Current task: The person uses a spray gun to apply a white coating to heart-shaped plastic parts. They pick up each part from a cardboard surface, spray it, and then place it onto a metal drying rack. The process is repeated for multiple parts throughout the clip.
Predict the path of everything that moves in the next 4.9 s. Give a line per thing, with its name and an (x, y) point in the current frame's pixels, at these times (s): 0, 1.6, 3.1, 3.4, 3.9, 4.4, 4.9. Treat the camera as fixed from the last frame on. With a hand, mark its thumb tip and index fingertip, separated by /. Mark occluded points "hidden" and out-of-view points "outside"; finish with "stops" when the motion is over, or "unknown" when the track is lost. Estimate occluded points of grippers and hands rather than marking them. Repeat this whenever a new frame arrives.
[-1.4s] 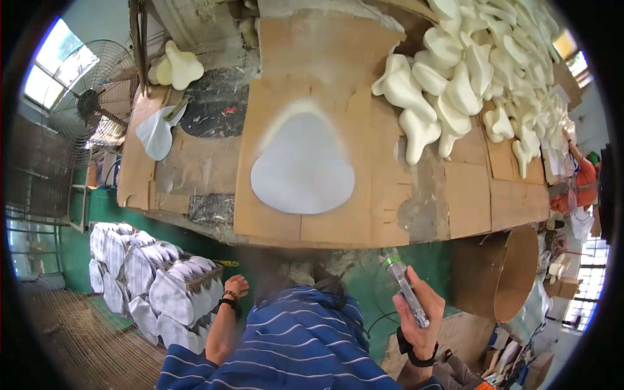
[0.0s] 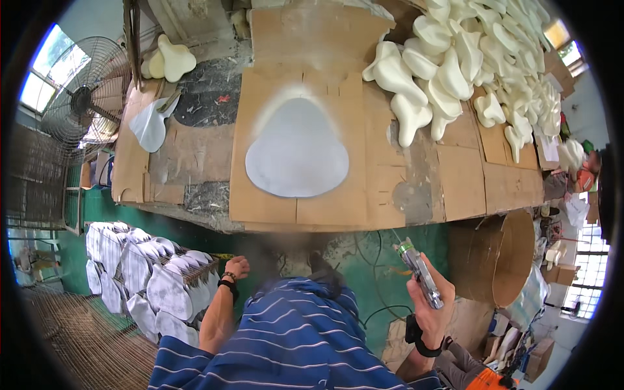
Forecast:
metal spray gun with green nozzle: (419, 273) (401, 280) (379, 300) (398, 296) (384, 305) (409, 277) (408, 263)
left hand: (245, 260)/(244, 257) (243, 271)/(243, 268) (250, 251)/(251, 249) (255, 204)/(254, 201) (260, 186)/(253, 179) (259, 179)/(254, 175) (265, 179)/(263, 174)
right hand: (411, 283)/(422, 259) (391, 294)/(400, 264) (377, 306)/(385, 279) (387, 306)/(399, 281) (380, 314)/(389, 283) (399, 288)/(414, 255) (402, 273)/(411, 244)

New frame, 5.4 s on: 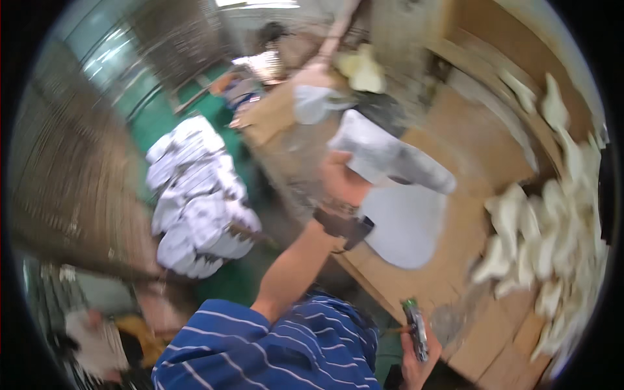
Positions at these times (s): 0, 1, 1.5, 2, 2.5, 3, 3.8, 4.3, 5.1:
metal spray gun with green nozzle: (415, 330) (287, 192) (270, 175) (272, 182) (365, 281) (411, 380) (394, 360) (402, 384) (414, 347)
grey-white saddle-shaped sheet: (390, 156) (174, 145) (196, 172) (204, 174) stops
left hand: (348, 155)/(362, 129) (179, 159)/(177, 156) (215, 186)/(217, 187) (267, 198)/(269, 197) (283, 231)/(285, 228) (330, 243)/(335, 240) (280, 266)/(282, 267) (290, 263)/(295, 265) (275, 267)/(281, 269)
right hand: (406, 336)/(416, 321) (280, 197)/(290, 194) (264, 177)/(275, 175) (267, 184)/(278, 181) (356, 285)/(368, 272) (402, 380)/(424, 367) (381, 367)/(405, 345) (390, 385)/(412, 374) (402, 348)/(425, 335)

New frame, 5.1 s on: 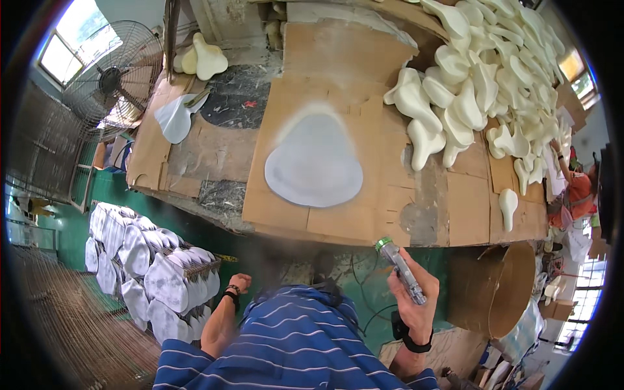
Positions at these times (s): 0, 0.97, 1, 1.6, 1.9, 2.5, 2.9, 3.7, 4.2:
metal spray gun with green nozzle: (402, 270) (396, 295) (390, 299) (406, 303) (403, 306) (370, 316) (370, 337) (375, 271) (328, 228)
grey-white saddle-shaped sheet: (314, 163) (314, 163) (314, 163) (314, 163) (314, 163) (314, 163) (314, 163) (317, 145) (212, 128)
left hand: (245, 281)/(251, 279) (248, 273)/(252, 271) (246, 273)/(252, 271) (249, 272)/(254, 270) (251, 268)/(257, 266) (255, 258)/(260, 257) (272, 192)/(270, 192) (297, 154)/(300, 148) (173, 164)/(177, 136)
right hand: (392, 278)/(403, 253) (388, 306)/(398, 278) (384, 309)/(393, 279) (395, 312)/(408, 284) (393, 314)/(407, 284) (358, 320)/(374, 299) (355, 341)/(377, 323) (366, 278)/(376, 258) (323, 238)/(320, 223)

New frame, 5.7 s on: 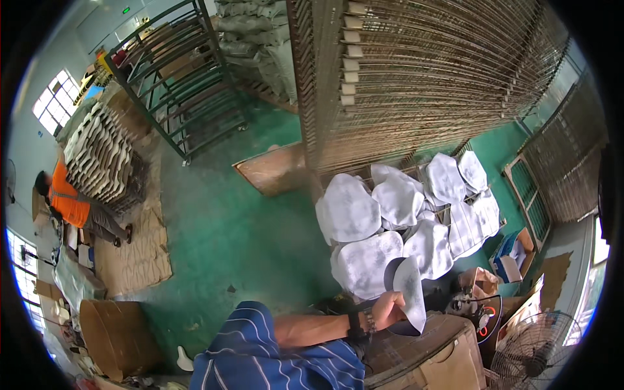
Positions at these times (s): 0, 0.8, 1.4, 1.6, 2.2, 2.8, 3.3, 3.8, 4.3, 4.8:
grey-white saddle-shaped sheet: (409, 292) (466, 259) (468, 233) stops
left hand: (403, 303)/(414, 296) (471, 257)/(475, 250) (457, 269)/(456, 269) (447, 315)/(445, 312) (376, 313)/(376, 309) (326, 311)/(328, 309) (295, 341)/(299, 337) (305, 356)/(307, 354) (301, 334)/(303, 330) (293, 352)/(296, 349)
right hand: (369, 389)/(370, 389) outside outside outside outside outside outside outside outside outside

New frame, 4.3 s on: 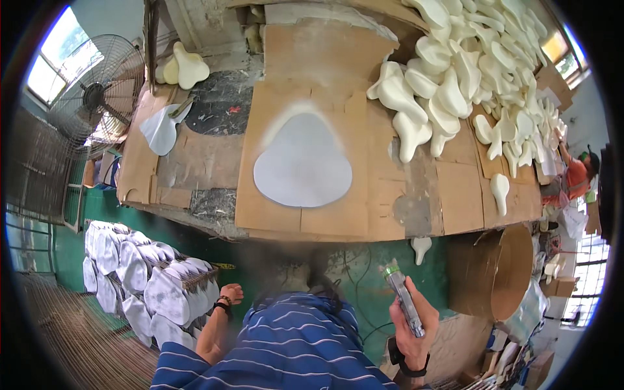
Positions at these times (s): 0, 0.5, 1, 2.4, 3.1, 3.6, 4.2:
metal spray gun with green nozzle: (404, 300) (398, 292) (419, 302) (402, 265) (401, 265) (402, 281) (395, 292)
left hand: (239, 286)/(239, 285) (250, 276)/(249, 274) (254, 276)/(254, 274) (246, 279)/(246, 277) (245, 280)/(245, 278) (247, 279)/(247, 277) (249, 276)/(249, 274)
right hand: (394, 307)/(408, 281) (389, 304)/(394, 272) (410, 312)/(419, 286) (392, 270)/(403, 246) (392, 272)/(403, 248) (387, 295)/(399, 266) (388, 300)/(397, 271)

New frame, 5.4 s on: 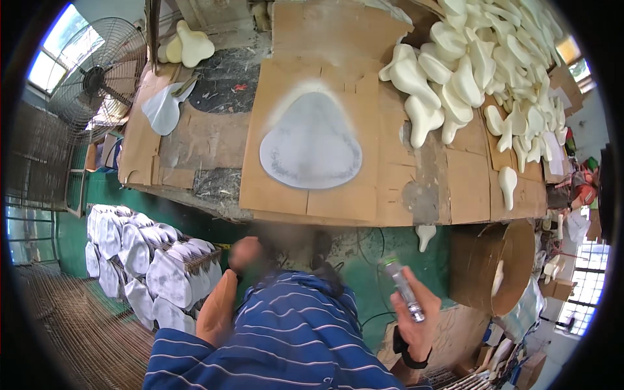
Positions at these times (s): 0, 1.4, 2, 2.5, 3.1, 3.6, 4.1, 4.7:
metal spray gun with green nozzle: (405, 291) (413, 260) (342, 172) (310, 139) (262, 148) hidden hidden hidden
grey-white saddle-shaped sheet: (311, 143) (328, 120) (163, 222) (135, 265) (116, 281) (91, 265) (66, 225) (89, 225)
left hand: (256, 243)/(257, 240) (290, 122)/(295, 115) (160, 241)/(155, 221) (139, 276)/(133, 261) (118, 294)/(113, 287) (91, 275)/(89, 272) (62, 239)/(61, 237) (95, 245)/(98, 244)
right hand: (397, 296)/(410, 269) (403, 265)/(411, 246) (347, 182)/(348, 159) (314, 156)/(316, 137) (212, 166)/(209, 147) (135, 160)/(132, 143) (134, 162)/(134, 144) (130, 164)/(129, 143)

